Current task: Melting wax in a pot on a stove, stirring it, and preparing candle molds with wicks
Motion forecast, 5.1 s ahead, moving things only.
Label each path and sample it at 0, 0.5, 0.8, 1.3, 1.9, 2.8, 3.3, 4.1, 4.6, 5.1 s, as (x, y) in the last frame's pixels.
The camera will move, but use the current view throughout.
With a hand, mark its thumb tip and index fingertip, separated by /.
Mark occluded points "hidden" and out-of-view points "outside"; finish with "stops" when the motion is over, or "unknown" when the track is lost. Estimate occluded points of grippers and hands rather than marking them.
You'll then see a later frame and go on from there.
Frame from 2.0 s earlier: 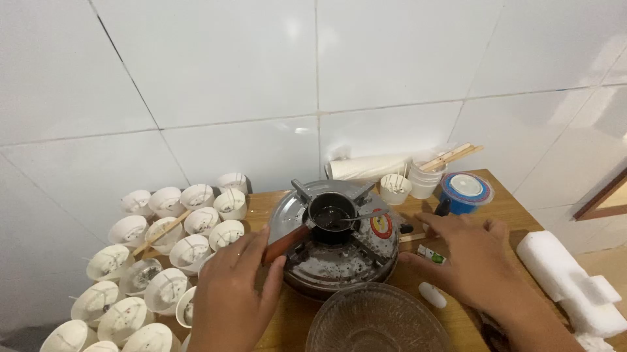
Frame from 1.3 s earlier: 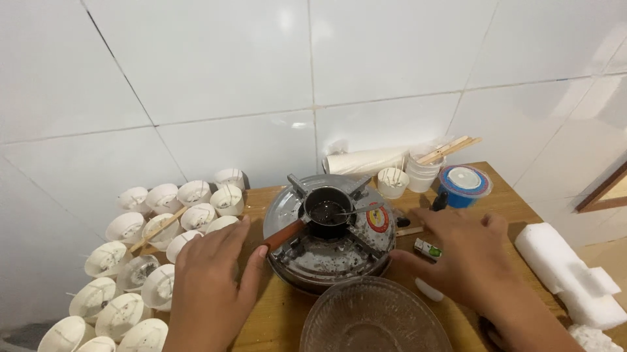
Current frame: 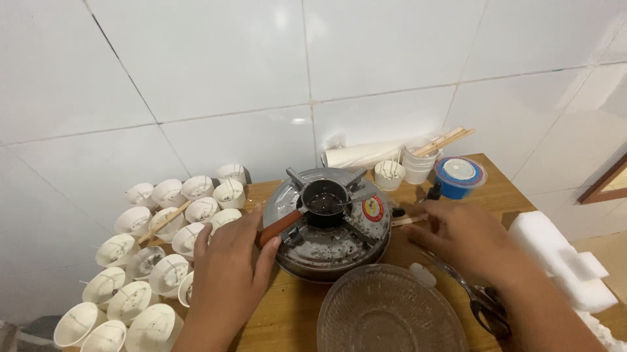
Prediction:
black stove lever knob: (398, 212) (398, 212) (398, 212) (398, 212) (400, 217) (396, 231) (395, 234) (394, 230) (395, 228) (397, 221)
left hand: (275, 242)/(264, 208) (280, 241)/(261, 206) (277, 237)/(267, 228) (280, 237)/(272, 214) (278, 236)/(272, 224) stops
right hand: (409, 233)/(409, 220) (381, 243)/(404, 204) (375, 243)/(400, 214) (373, 246)/(392, 212) (371, 245)/(391, 227) (372, 243)/(386, 243) (392, 218)/(398, 232) (405, 238)/(391, 227) (406, 235)/(395, 228) (409, 229)/(405, 225)

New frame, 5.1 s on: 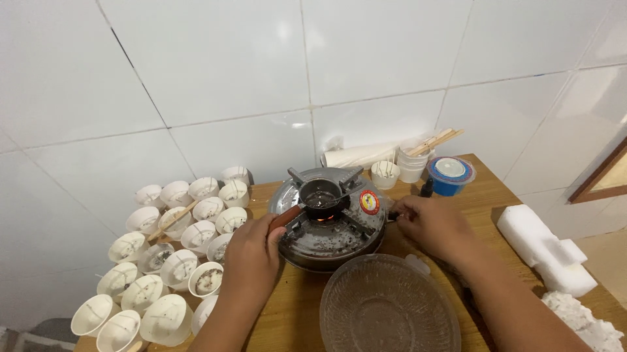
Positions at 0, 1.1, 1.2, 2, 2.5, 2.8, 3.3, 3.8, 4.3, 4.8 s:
small black pot with wooden handle: (320, 197) (317, 195) (317, 194) (316, 193) (316, 191) (316, 192) (317, 192) (316, 192) (319, 195) (311, 183)
metal spoon: (348, 194) (348, 194) (348, 194) (341, 191) (340, 193) (323, 185) (335, 183) (334, 186) (341, 191) (335, 177)
left hand: (279, 230)/(278, 218) (276, 227)/(273, 211) (277, 227)/(273, 212) (275, 234)/(269, 208) (278, 233)/(278, 212) (275, 234)/(275, 215) (275, 233)/(275, 216) (277, 232)/(275, 217) (281, 229)/(279, 219) (274, 218)/(267, 214)
right hand: (404, 223)/(400, 219) (407, 210)/(390, 203) (403, 207)/(391, 201) (358, 191)/(389, 201) (350, 194)/(371, 198) (332, 183)/(344, 184) (340, 172)/(352, 174) (342, 183)/(345, 185) (382, 183)/(413, 200) (401, 210)/(403, 196)

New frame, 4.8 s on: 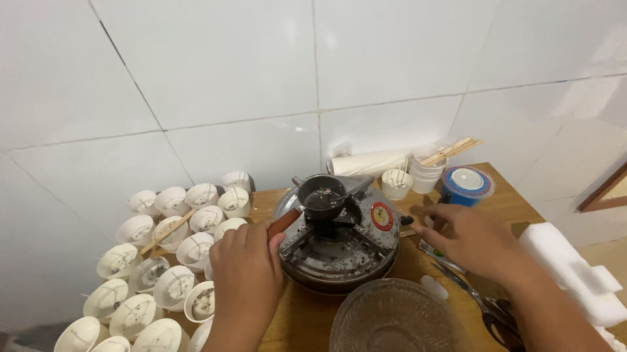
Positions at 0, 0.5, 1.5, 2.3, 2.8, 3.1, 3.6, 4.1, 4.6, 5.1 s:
small black pot with wooden handle: (321, 197) (308, 196) (307, 199) (305, 200) (305, 200) (304, 200) (303, 199) (306, 198) (311, 201) (313, 201)
metal spoon: (350, 194) (336, 189) (337, 193) (335, 193) (333, 194) (333, 192) (333, 192) (336, 191) (346, 194) (347, 195)
black stove lever knob: (407, 220) (409, 227) (406, 238) (408, 224) (407, 226) (407, 222) (409, 226) (410, 237) (409, 215) (409, 230)
left hand: (279, 235)/(272, 231) (267, 237)/(258, 229) (267, 240)/(256, 230) (265, 240)/(256, 232) (264, 240)/(256, 231) (265, 239)/(255, 230) (265, 240)/(255, 232) (266, 240)/(254, 229) (269, 242)/(261, 230) (269, 243)/(260, 230)
right hand: (418, 228)/(419, 210) (422, 232)/(416, 234) (418, 245)/(416, 244) (421, 230)/(406, 220) (422, 231)/(404, 223) (421, 229)/(406, 220) (419, 231)/(411, 219) (422, 242)/(420, 242) (420, 222)/(402, 206) (423, 234)/(411, 233)

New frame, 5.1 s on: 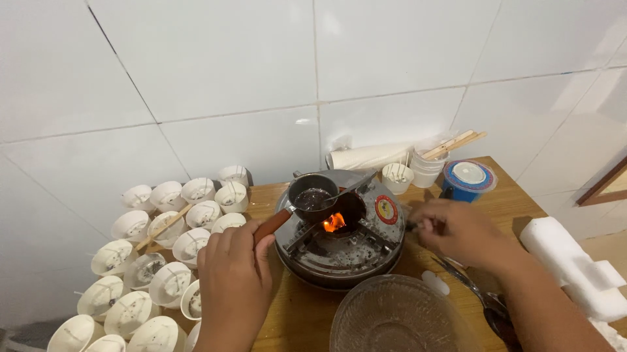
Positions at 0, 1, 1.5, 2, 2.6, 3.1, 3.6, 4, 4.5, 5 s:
small black pot with wooden handle: (313, 197) (317, 200) (331, 212) stops
metal spoon: (348, 190) (349, 194) (363, 212) (363, 212) (360, 200) (361, 201) (358, 218) (362, 201) (365, 224) (365, 224)
black stove lever knob: (410, 226) (407, 215) stops
left hand: (268, 240)/(259, 226) (272, 240)/(265, 229) (284, 244)/(283, 235) (287, 256)/(283, 252) (296, 264)/(289, 242) (286, 260)/(286, 244) (289, 260)/(289, 246) (287, 259)/(289, 247) (284, 263)/(286, 250) (279, 268)/(283, 249)
right hand: (425, 230)/(413, 229) (415, 223)/(395, 209) (417, 218)/(402, 214) (419, 202)/(400, 193) (372, 197)/(399, 203) (375, 202)/(395, 209) (381, 220)/(386, 221) (381, 207)/(389, 209) (403, 237)/(409, 227) (414, 256)/(420, 262)

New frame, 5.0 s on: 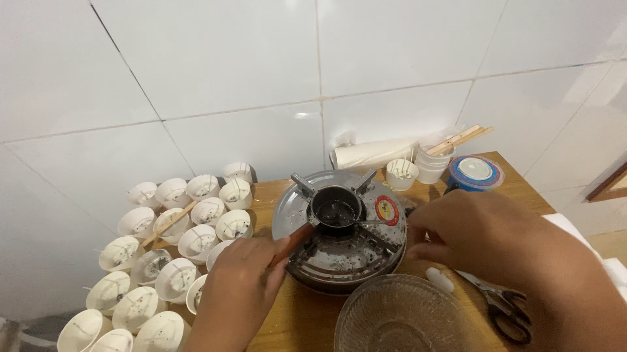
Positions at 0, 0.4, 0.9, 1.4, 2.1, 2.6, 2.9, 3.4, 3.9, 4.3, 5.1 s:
metal spoon: (368, 223) (368, 223) (368, 223) (355, 215) (355, 193) (344, 200) (344, 198) (347, 204) (349, 203) (355, 195) (358, 182)
left hand: (282, 264)/(286, 245) (283, 262)/(286, 244) (278, 255)/(281, 239) (278, 254)/(279, 234) (282, 253)/(279, 232) (284, 252)/(281, 232) (280, 253)/(281, 233) (276, 252)/(280, 232) (277, 254)/(280, 233) (275, 255)/(280, 234) (284, 253)/(275, 227)
right hand: (418, 253)/(423, 258) (416, 256)/(437, 233) (396, 242)/(429, 232) (361, 219)/(385, 219) (372, 201)/(380, 205) (360, 206)/(389, 216) (361, 207)/(384, 215) (359, 210)/(382, 218) (357, 207)/(384, 221) (368, 203)/(376, 204) (375, 183)/(396, 198)

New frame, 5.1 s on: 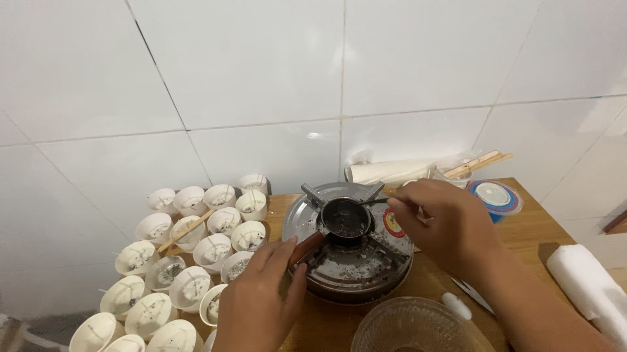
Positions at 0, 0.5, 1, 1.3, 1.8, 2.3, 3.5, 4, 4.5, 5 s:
metal spoon: (377, 201) (374, 223) (378, 224) (378, 224) (378, 224) (374, 225) (371, 215) (374, 207) (374, 213) (382, 193)
right hand: (396, 203)/(416, 219) (386, 215)/(414, 230) (428, 210)/(425, 215) (434, 229)/(420, 217) (398, 224)/(399, 221) (378, 233)/(403, 235) (380, 217)/(409, 224) (391, 200)/(412, 215) (394, 198)/(416, 221) (416, 181)/(429, 206)

